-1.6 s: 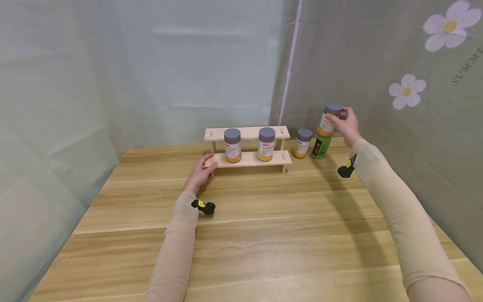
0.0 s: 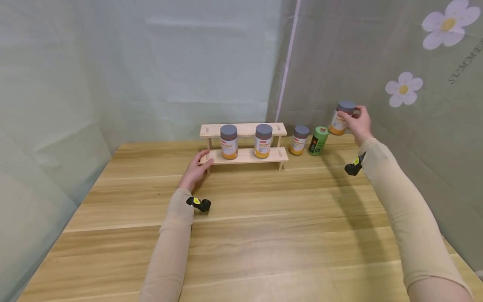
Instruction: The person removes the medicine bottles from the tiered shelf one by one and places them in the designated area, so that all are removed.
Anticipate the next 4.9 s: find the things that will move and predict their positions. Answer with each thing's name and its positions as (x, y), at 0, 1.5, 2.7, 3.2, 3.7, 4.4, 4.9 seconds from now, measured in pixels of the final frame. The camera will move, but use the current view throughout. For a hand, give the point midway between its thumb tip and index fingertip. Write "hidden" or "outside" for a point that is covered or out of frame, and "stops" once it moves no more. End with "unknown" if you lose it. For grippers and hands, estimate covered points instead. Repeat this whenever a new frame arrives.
gray-capped white and orange medicine bottle: (341, 118) (340, 140) stops
right hand: (339, 108) (339, 131) (339, 136) (339, 135) (342, 127) (340, 134) (330, 134)

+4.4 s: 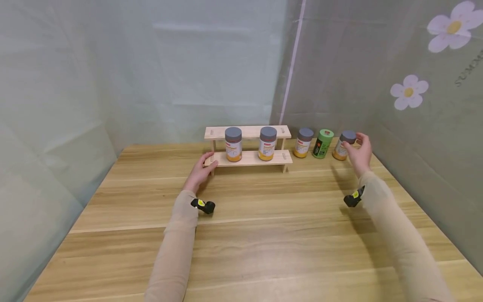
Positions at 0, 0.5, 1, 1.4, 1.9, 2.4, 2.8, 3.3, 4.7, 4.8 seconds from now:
right hand: (344, 136) (335, 136) (327, 135) (320, 135) (309, 135) (300, 134) (293, 132) (285, 131) (267, 134) (265, 134)

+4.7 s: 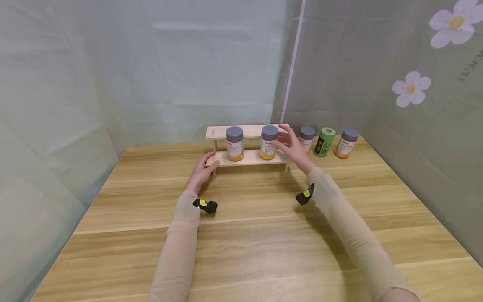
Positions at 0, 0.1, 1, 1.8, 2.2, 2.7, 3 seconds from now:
gray-capped white and orange medicine bottle: (269, 143) (269, 143) (269, 143) (270, 144) (276, 145) (286, 146) (294, 143)
right hand: (268, 133) (267, 133) (263, 132) (265, 134) (271, 135) (283, 135) (291, 132)

